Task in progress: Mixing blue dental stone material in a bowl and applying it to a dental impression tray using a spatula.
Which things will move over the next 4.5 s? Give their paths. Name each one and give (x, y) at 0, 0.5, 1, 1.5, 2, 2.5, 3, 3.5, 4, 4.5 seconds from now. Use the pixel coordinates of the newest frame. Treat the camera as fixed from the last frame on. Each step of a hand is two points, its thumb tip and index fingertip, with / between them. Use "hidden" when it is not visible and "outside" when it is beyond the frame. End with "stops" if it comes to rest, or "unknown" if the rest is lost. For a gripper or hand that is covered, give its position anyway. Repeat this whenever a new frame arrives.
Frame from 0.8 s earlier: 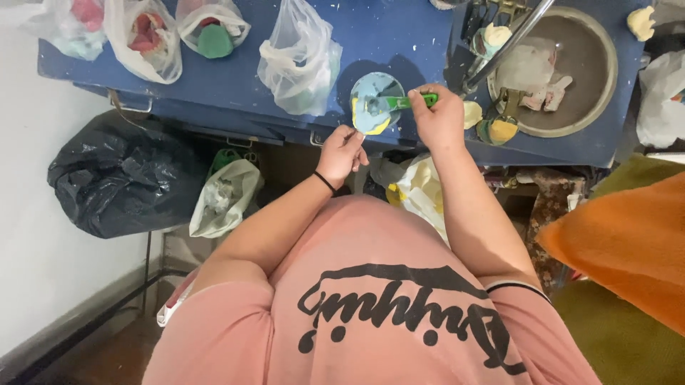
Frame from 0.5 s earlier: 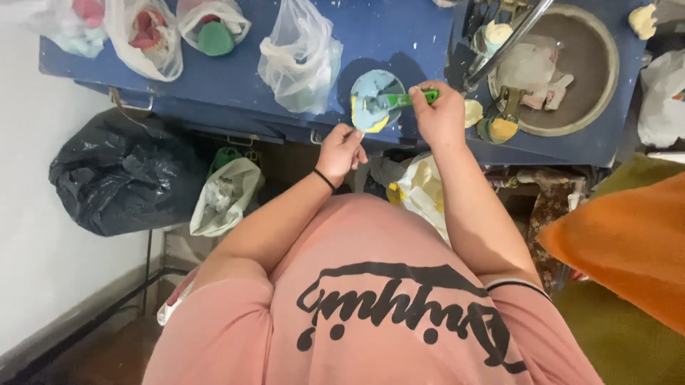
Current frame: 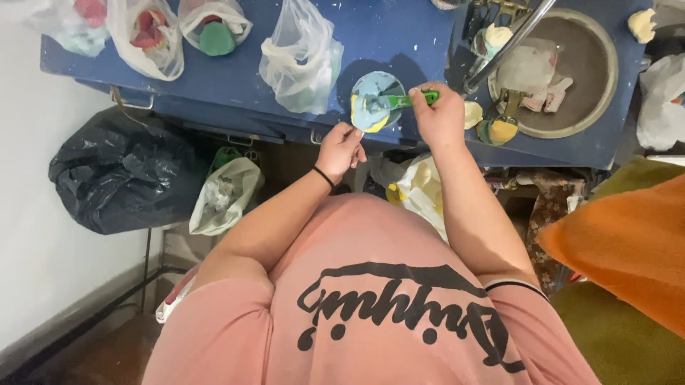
yellow dental impression tray: (368, 113) (372, 116) (370, 117) (371, 115) (374, 116) (369, 111) (354, 107) (365, 115) stops
left hand: (359, 132)/(361, 138) (360, 132)/(362, 136) (360, 131)/(362, 136) (360, 131)/(363, 136) (362, 132)/(356, 142) (361, 127)/(363, 132) (340, 125)/(343, 129) (351, 131)/(353, 131) (357, 134)/(358, 138) (356, 132)/(355, 139)
right hand: (417, 95)/(418, 97) (420, 94)/(421, 95) (419, 93)/(421, 95) (419, 93)/(421, 96) (409, 103)/(406, 69) (403, 134)/(374, 97) (397, 136)/(402, 97) (396, 130)/(395, 110) (421, 88)/(428, 81) (418, 93)/(412, 86)

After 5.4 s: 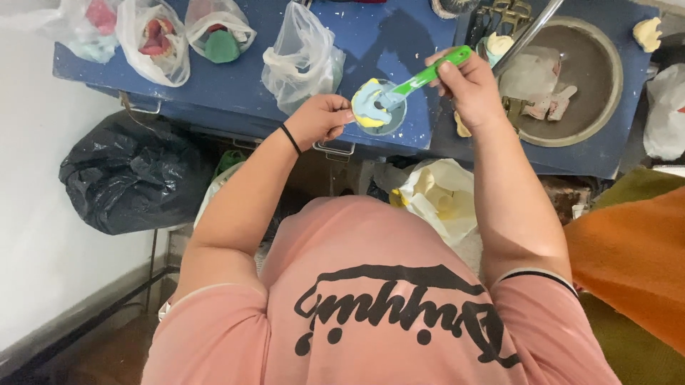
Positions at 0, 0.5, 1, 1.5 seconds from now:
green spatula: (423, 78) (430, 96) (426, 85) (441, 87)
left hand: (354, 113)/(342, 122) (346, 105)/(340, 114) (343, 121)/(338, 130) (341, 121)/(333, 131)
right hand: (441, 61)/(428, 64) (449, 77)/(435, 80) (452, 72)/(441, 72) (466, 75)/(457, 74)

